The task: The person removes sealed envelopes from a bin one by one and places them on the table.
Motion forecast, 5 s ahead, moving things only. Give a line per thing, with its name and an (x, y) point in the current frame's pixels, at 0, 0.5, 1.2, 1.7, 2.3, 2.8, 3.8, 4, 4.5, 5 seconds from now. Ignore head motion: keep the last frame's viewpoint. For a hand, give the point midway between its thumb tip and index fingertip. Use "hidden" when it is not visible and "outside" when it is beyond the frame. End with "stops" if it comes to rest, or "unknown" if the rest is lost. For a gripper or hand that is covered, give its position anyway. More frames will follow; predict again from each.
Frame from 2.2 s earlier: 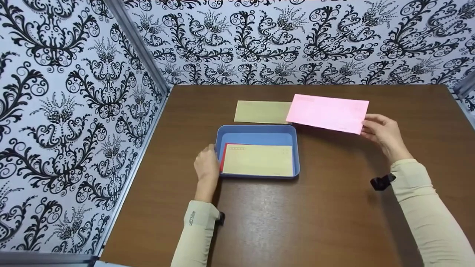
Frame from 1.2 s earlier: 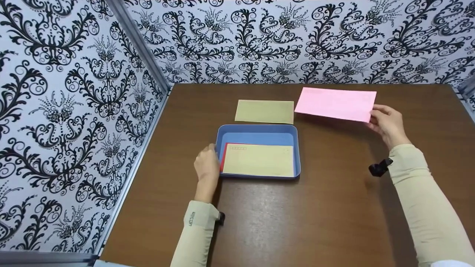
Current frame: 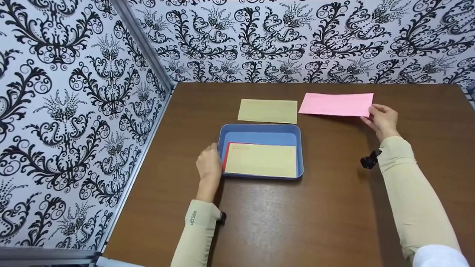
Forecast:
right hand: (368, 108) (368, 113) (372, 110) (372, 106) (372, 105) (374, 105) (373, 105) (374, 104) (376, 103) (380, 103)

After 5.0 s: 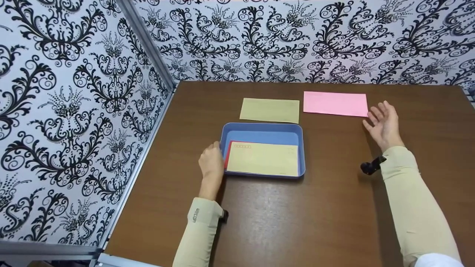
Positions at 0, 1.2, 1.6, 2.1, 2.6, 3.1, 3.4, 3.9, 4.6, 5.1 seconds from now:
right hand: (382, 103) (384, 105) (383, 106) (381, 108) (381, 109) (379, 112) (377, 113) (374, 115) (371, 117) (369, 118)

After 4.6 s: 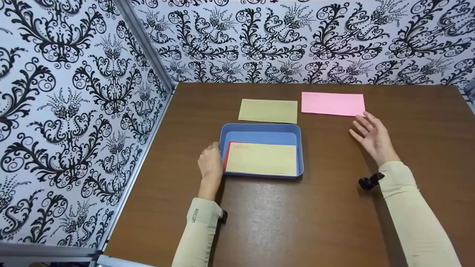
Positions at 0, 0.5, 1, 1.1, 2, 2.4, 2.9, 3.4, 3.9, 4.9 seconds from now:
right hand: (368, 116) (366, 118) (365, 119) (364, 119) (359, 119) (358, 118) (356, 118) (353, 119) (349, 120) (341, 122)

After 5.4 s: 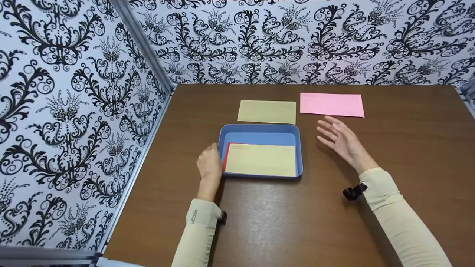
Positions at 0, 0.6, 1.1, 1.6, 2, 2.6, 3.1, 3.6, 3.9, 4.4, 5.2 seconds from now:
right hand: (331, 123) (324, 124) (316, 126) (309, 130) (305, 132) (299, 136) (293, 140) (284, 150) (283, 153) stops

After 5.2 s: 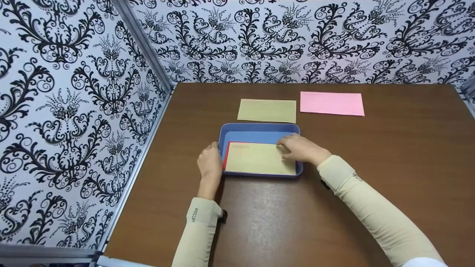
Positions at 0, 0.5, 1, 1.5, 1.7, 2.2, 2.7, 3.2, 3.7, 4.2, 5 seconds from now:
right hand: (281, 154) (280, 153) (280, 146) (288, 144) (292, 146) (291, 147) (290, 143) (291, 144) (290, 147) (292, 153) (295, 151)

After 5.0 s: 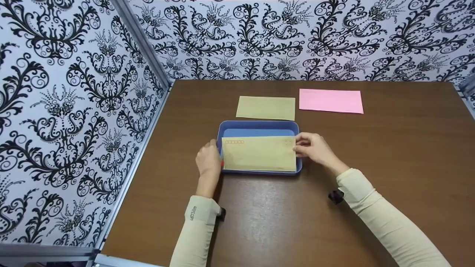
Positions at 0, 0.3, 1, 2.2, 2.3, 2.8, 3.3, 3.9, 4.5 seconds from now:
tan envelope: (259, 154) (261, 152) (264, 147) (273, 143) (274, 143) (277, 141) (284, 136) (288, 130) (295, 125)
right hand: (294, 149) (295, 146) (301, 141) (310, 139) (310, 139) (315, 137) (322, 135) (327, 131) (335, 127)

